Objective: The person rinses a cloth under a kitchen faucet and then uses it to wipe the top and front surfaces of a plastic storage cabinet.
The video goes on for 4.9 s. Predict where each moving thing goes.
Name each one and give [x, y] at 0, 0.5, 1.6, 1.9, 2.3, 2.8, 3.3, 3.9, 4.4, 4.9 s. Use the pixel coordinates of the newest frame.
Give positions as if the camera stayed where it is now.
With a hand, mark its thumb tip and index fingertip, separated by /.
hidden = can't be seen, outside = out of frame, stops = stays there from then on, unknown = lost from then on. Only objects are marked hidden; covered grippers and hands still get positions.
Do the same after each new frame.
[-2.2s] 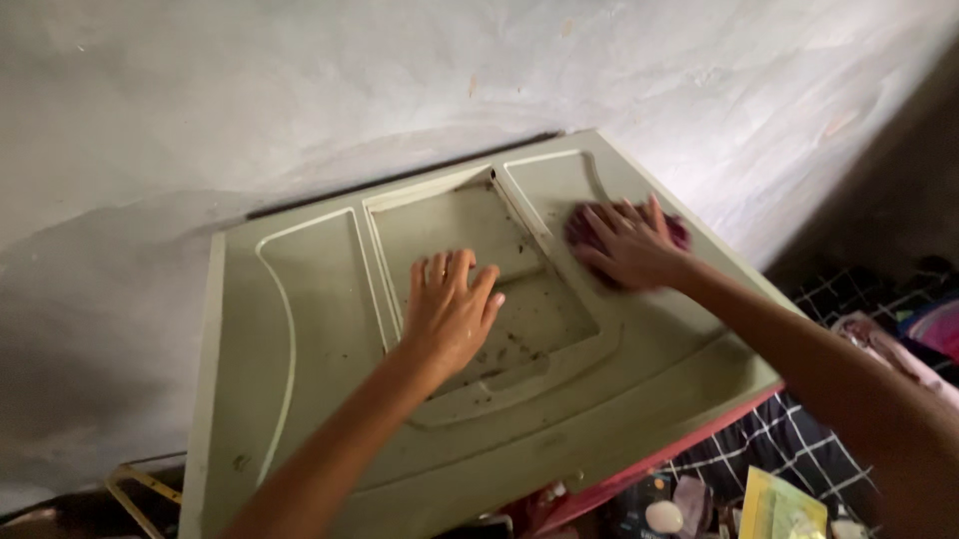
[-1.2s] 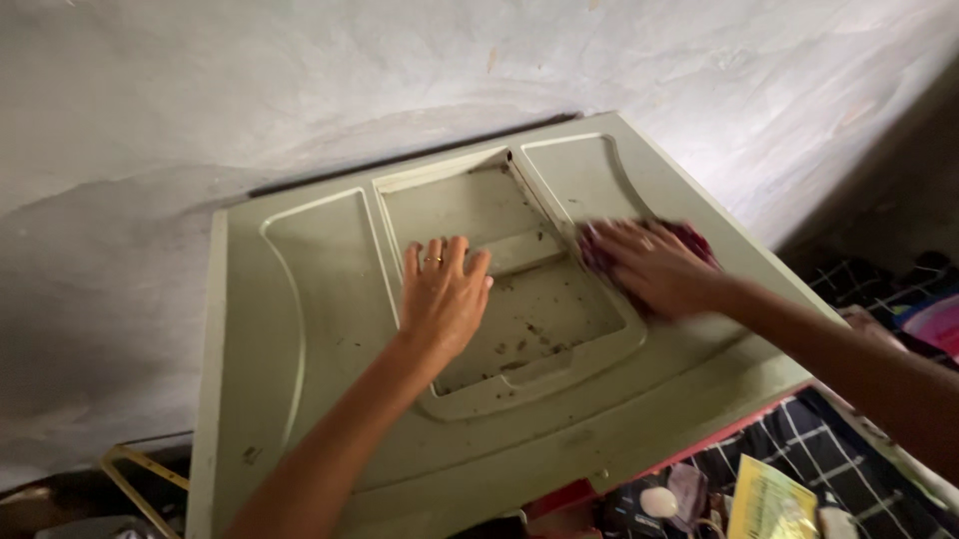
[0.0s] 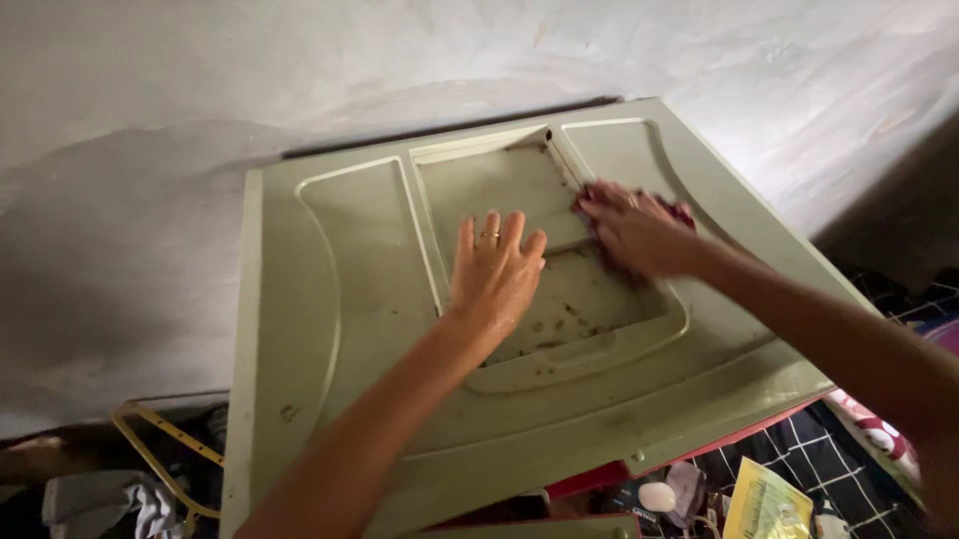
maroon patterned cloth: [632, 222] [575, 140] [578, 149] [531, 154] [521, 181] [534, 139] [589, 161] [576, 192] [576, 194] [556, 153]
left hand: [540, 263]/[530, 241] [507, 259]/[508, 240] [494, 252]/[499, 226] [431, 196]/[418, 173] [425, 201]/[416, 182] [432, 223]/[435, 200] [449, 223]/[453, 199] [443, 228]/[446, 205] [466, 240]/[470, 221] [469, 242]/[471, 221]
right hand: [600, 229]/[584, 200] [544, 155]/[542, 136] [550, 163]/[548, 146] [502, 166]/[496, 157] [525, 193]/[501, 185] [553, 169]/[548, 155] [593, 166]/[578, 162] [587, 202]/[574, 206] [587, 200]/[574, 208] [566, 165]/[550, 161]

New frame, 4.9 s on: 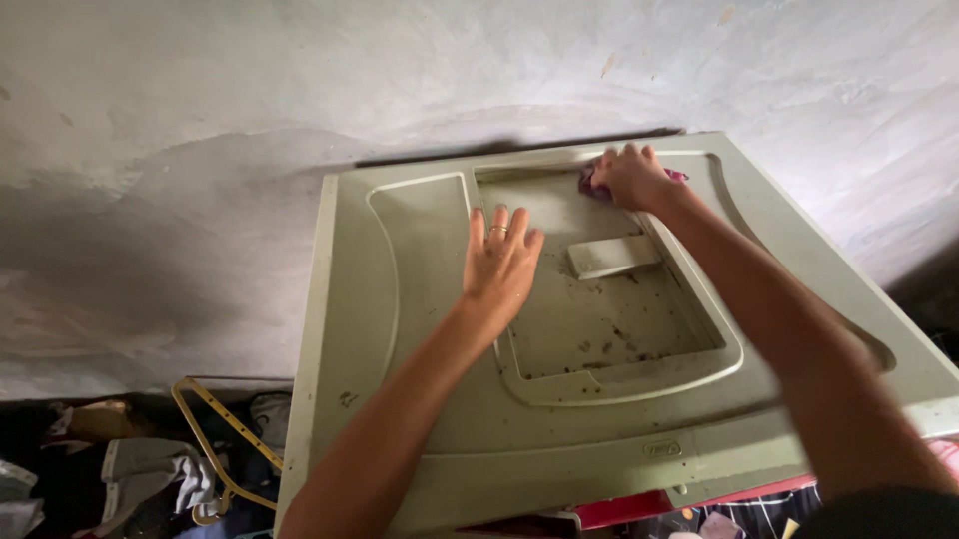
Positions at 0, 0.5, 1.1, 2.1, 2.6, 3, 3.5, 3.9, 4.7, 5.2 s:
maroon patterned cloth: [611, 180] [615, 175] [587, 171] [522, 202] [499, 194] [529, 213] [512, 205] [515, 218] [519, 210] [516, 202]
left hand: [524, 256]/[527, 237] [516, 250]/[519, 232] [482, 235]/[483, 212] [475, 229]/[474, 212] [471, 228]/[469, 211] [474, 236]/[472, 222] [477, 240]/[473, 222] [480, 242]/[479, 220] [481, 241]/[476, 217] [478, 234]/[476, 215]
right hand: [620, 191]/[605, 186] [597, 181]/[591, 176] [590, 174]/[589, 172] [528, 202]/[500, 186] [509, 191]/[477, 175] [526, 204]/[506, 202] [510, 195]/[487, 194] [518, 211]/[493, 203] [520, 200]/[482, 197] [518, 197]/[494, 196]

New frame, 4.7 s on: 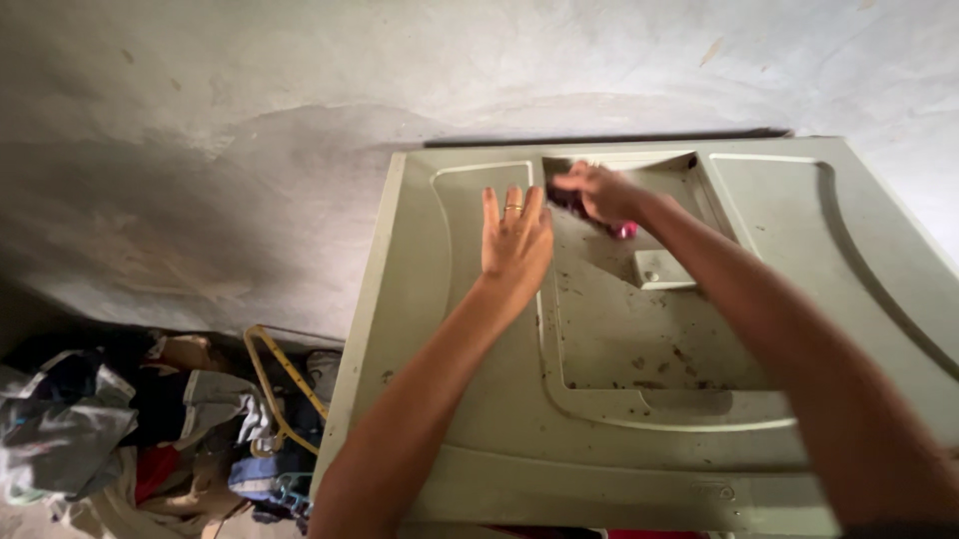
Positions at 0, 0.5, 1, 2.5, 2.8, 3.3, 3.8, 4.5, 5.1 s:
maroon patterned cloth: [584, 205] [583, 196] [617, 251] [562, 197] [573, 205] [581, 270] [574, 196] [588, 199] [596, 311]
left hand: [540, 234]/[538, 209] [538, 227]/[539, 207] [542, 234]/[549, 217] [498, 253]/[513, 233] [503, 248]/[520, 228] [515, 257]/[532, 236] [489, 247]/[506, 224] [506, 252]/[522, 234] [515, 255]/[528, 242]
right hand: [587, 195]/[547, 188] [586, 192]/[560, 187] [621, 241]/[596, 234] [549, 173]/[545, 157] [553, 182]/[556, 174] [579, 267]/[570, 265] [570, 181]/[558, 178] [578, 197]/[553, 188] [598, 316]/[574, 302]

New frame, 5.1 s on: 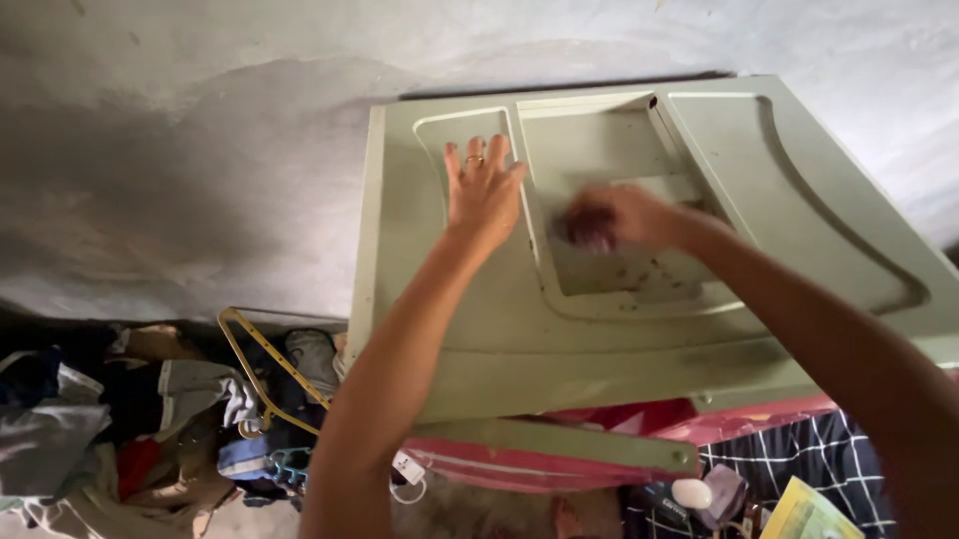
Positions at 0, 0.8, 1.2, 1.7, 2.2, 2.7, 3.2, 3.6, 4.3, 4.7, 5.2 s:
maroon patterned cloth: [584, 228] [557, 248] [559, 265] [542, 277] [539, 175] [546, 197] [536, 249] [610, 292] [582, 228] [631, 176] [609, 177]
left hand: [507, 185]/[517, 173] [496, 167]/[501, 155] [482, 181]/[492, 161] [480, 178]/[487, 158] [475, 176]/[482, 148] [480, 166]/[486, 148] [471, 154]/[479, 127] [480, 163]/[489, 142] [498, 168]/[511, 150] [509, 166]/[520, 151] [511, 178]/[522, 160]
right hand: [586, 232]/[564, 222] [539, 233]/[524, 232] [561, 286]/[528, 271] [560, 295]/[518, 282] [530, 184]/[522, 196] [530, 183]/[517, 168] [544, 278]/[510, 286] [608, 305]/[596, 313] [570, 227]/[553, 226] [629, 173]/[608, 175] [596, 200]/[581, 197]

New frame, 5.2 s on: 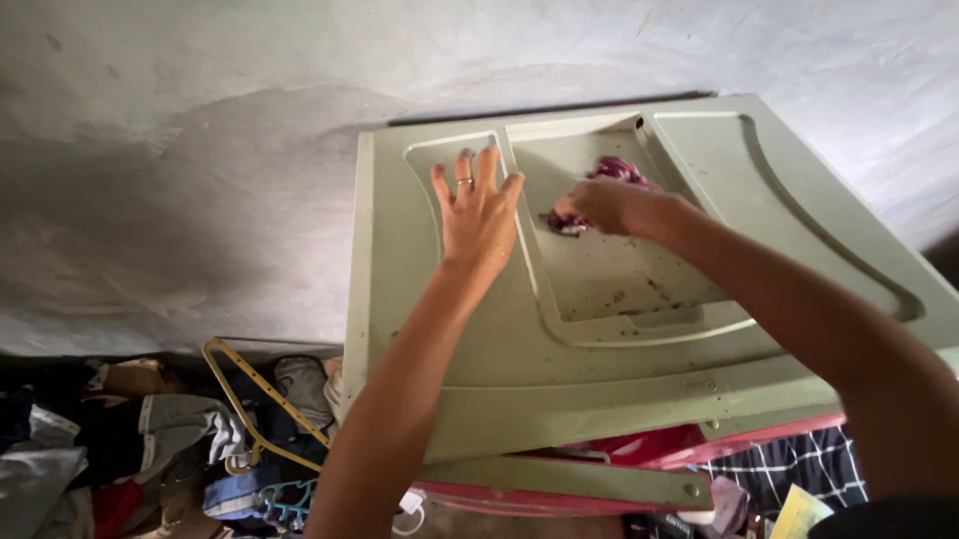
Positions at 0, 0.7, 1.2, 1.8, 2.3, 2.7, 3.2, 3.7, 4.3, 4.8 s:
maroon patterned cloth: [599, 195] [721, 241] [635, 272] [668, 220] [650, 273] [660, 135] [579, 186] [650, 212] [588, 294] [580, 268]
left hand: [503, 201]/[514, 182] [518, 211]/[529, 185] [527, 218]/[538, 197] [524, 223]/[530, 205] [533, 228]/[545, 210] [537, 221]/[549, 204] [523, 214]/[538, 189] [530, 219]/[544, 203] [537, 225]/[554, 206] [538, 216]/[550, 199]
right hand: [588, 218]/[573, 215] [700, 232]/[695, 233] [614, 257]/[595, 252] [608, 240]/[608, 230] [620, 248]/[630, 257] [653, 108]/[634, 101] [585, 177]/[553, 170] [659, 198]/[630, 191] [629, 291]/[577, 284] [588, 279]/[568, 255]

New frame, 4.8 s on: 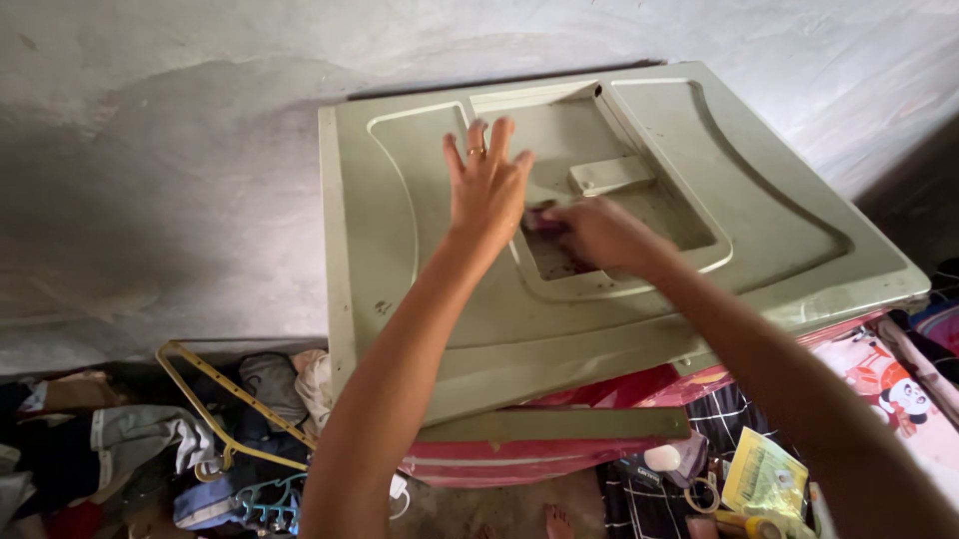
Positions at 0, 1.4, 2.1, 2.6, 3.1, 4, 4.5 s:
maroon patterned cloth: [554, 229] [576, 196] [569, 258] [597, 476] [614, 349] [704, 325] [787, 187]
pink cabinet door with gray-green edge: [524, 446] [524, 446] [524, 446] [524, 446] [524, 446] [518, 438] [509, 459]
left hand: [511, 180]/[522, 162] [510, 299]/[529, 258] [506, 296]/[517, 254] [493, 385]/[509, 356] [508, 433]/[529, 411] [593, 446]/[603, 382] [751, 393]/[739, 333]
right hand: [562, 239]/[542, 218] [578, 192]/[560, 178] [567, 264]/[544, 257] [622, 489]/[571, 466] [625, 349]/[615, 329] [705, 331]/[709, 292] [792, 181]/[807, 147]

